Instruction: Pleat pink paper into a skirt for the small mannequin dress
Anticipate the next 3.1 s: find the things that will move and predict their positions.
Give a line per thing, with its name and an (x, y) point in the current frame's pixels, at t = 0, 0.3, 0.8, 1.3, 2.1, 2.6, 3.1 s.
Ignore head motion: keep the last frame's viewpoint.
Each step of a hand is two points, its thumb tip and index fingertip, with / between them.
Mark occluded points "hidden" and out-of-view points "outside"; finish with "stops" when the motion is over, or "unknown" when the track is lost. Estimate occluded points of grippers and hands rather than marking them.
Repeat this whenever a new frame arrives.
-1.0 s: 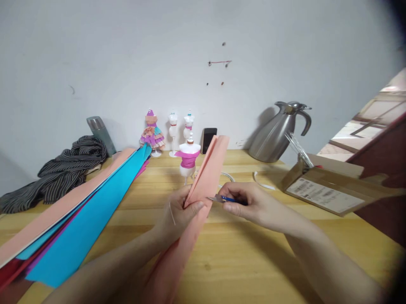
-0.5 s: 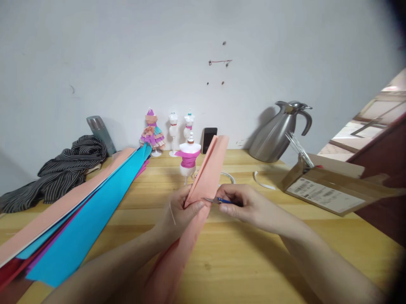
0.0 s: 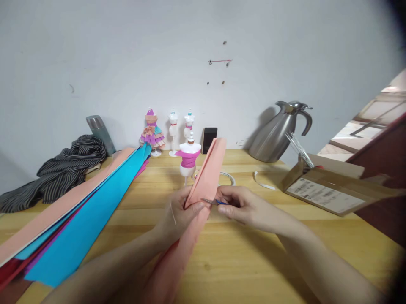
folded pink paper strip: (192, 220) (198, 228) (198, 229) (192, 234) (190, 234) (192, 238) (197, 240)
small blue thread snips: (217, 203) (218, 207) (216, 207) (211, 206) (209, 211) (202, 206) (201, 206)
left hand: (206, 203)/(207, 200) (211, 210)/(209, 202) (203, 213)/(206, 202) (202, 209)/(203, 202) (204, 213)/(203, 207) (200, 206)/(194, 209) (199, 208)/(195, 208)
right hand: (215, 207)/(222, 212) (216, 213)/(226, 218) (214, 213)/(225, 217) (205, 205)/(213, 214) (206, 211)/(211, 220) (198, 209)/(204, 214) (197, 210)/(196, 211)

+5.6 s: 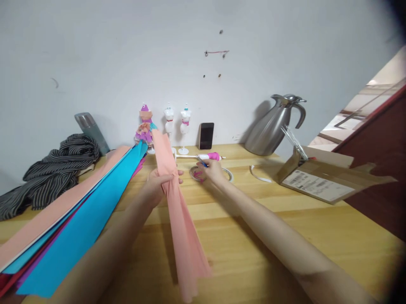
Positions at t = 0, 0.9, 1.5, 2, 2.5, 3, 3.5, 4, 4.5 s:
folded pink paper strip: (178, 211) (169, 200) (177, 200) (169, 199) (163, 193) (164, 191) (164, 190) (165, 190) (178, 179)
small blue thread snips: hidden hidden hidden (188, 168) (178, 173) (185, 157) (188, 159) (192, 162) (234, 170)
small white mannequin with magenta bodice: (206, 157) (193, 135) (183, 152) (172, 165) (170, 166) (179, 138) (185, 142) stops
left hand: (177, 176)/(178, 171) (170, 171)/(172, 165) (170, 175)/(171, 171) (162, 171)/(164, 167) (156, 164)/(160, 159) (159, 166)/(164, 162) (162, 167)/(167, 165) (164, 167)/(170, 166) (189, 178)/(198, 175)

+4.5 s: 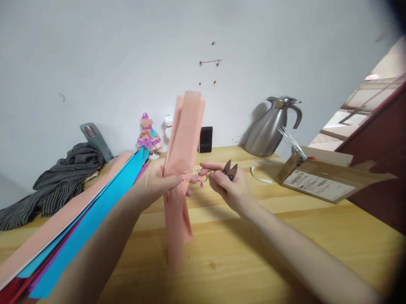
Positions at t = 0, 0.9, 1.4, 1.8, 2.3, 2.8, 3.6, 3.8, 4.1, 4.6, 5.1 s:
folded pink paper strip: (178, 184) (181, 219) (181, 215) (180, 215) (182, 212) stops
small blue thread snips: (230, 173) (229, 191) (223, 192) (214, 182) (198, 166) stops
left hand: (188, 182)/(196, 179) (204, 204)/(198, 205) (203, 196)/(202, 202) (198, 192)/(196, 191) (192, 180)/(189, 182) (192, 182)/(189, 181) (186, 176)/(180, 182) (185, 176)/(180, 181) (186, 175)/(183, 179) (185, 171)/(181, 178) (185, 171)/(181, 178)
right hand: (212, 171)/(202, 164) (217, 186)/(221, 194) (214, 192)/(216, 200) (200, 189)/(201, 183) (190, 172)/(194, 172) (189, 169)/(193, 171) stops

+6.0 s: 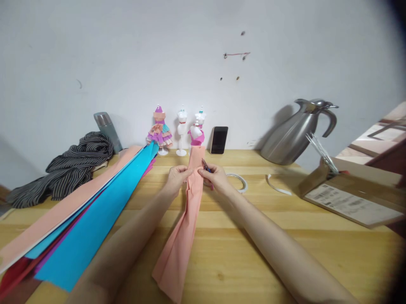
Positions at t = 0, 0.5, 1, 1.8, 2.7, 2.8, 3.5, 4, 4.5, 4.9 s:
folded pink paper strip: (190, 216) (190, 217) (190, 217) (193, 220) (201, 221) stops
small blue thread snips: (207, 166) (207, 167) (209, 164) (229, 167) (223, 171) (224, 170) (218, 170) (215, 175) (227, 175) (225, 176)
left hand: (196, 169)/(189, 177) (197, 169)/(192, 176) (197, 172)/(190, 178) (204, 178)/(197, 184) (207, 178)/(206, 179) (207, 178)/(208, 178) (206, 175)/(202, 179) (208, 174)/(205, 177) (206, 174)/(205, 177) (207, 175)/(203, 181)
right hand: (197, 170)/(201, 173) (197, 170)/(203, 173) (203, 167)/(206, 170) (218, 169)/(224, 167) (214, 178)/(224, 182) (213, 177)/(223, 181) (208, 177)/(217, 176) (210, 174)/(223, 179) (229, 180)/(228, 184) (224, 181)/(222, 186)

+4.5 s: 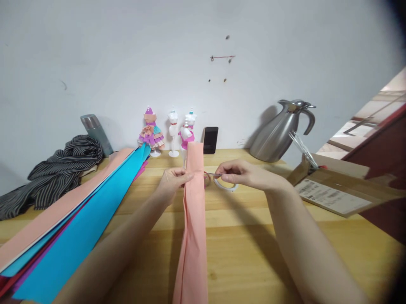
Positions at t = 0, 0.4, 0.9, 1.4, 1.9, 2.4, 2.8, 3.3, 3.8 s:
folded pink paper strip: (195, 220) (195, 220) (195, 220) (196, 222) (195, 221) (195, 221) (195, 221) (196, 221) (204, 221)
small blue thread snips: (216, 175) (214, 176) (211, 177) (209, 180) (214, 178) (220, 171) (206, 170) (207, 168) (216, 165)
left hand: (196, 175)/(195, 177) (197, 176)/(193, 182) (199, 178)/(196, 181) (201, 182)/(201, 180) (200, 179)/(199, 179) (199, 177)/(197, 178) (199, 176)/(197, 179) (195, 170)/(199, 178) (192, 169)/(212, 181)
right hand: (217, 180)/(218, 183) (214, 181)/(212, 186) (210, 183)/(211, 188) (209, 184)/(215, 190) (210, 185)/(216, 187) (211, 182)/(216, 183) (197, 177)/(204, 177) (197, 175)/(203, 177) (207, 174)/(212, 175)

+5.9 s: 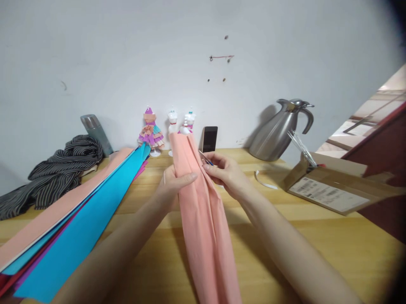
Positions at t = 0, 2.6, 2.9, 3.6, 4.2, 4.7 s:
folded pink paper strip: (201, 216) (154, 190) (156, 194) (163, 205) (163, 205) (171, 208)
small blue thread snips: (207, 160) (216, 164) (209, 166) (207, 169) stops
left hand: (199, 174)/(203, 164) (175, 172)/(167, 166) unknown
right hand: (201, 166)/(200, 160) (204, 171)/(208, 175) (199, 172)/(203, 177) (196, 176)/(201, 180) (197, 176)/(200, 181) (193, 178)/(197, 175)

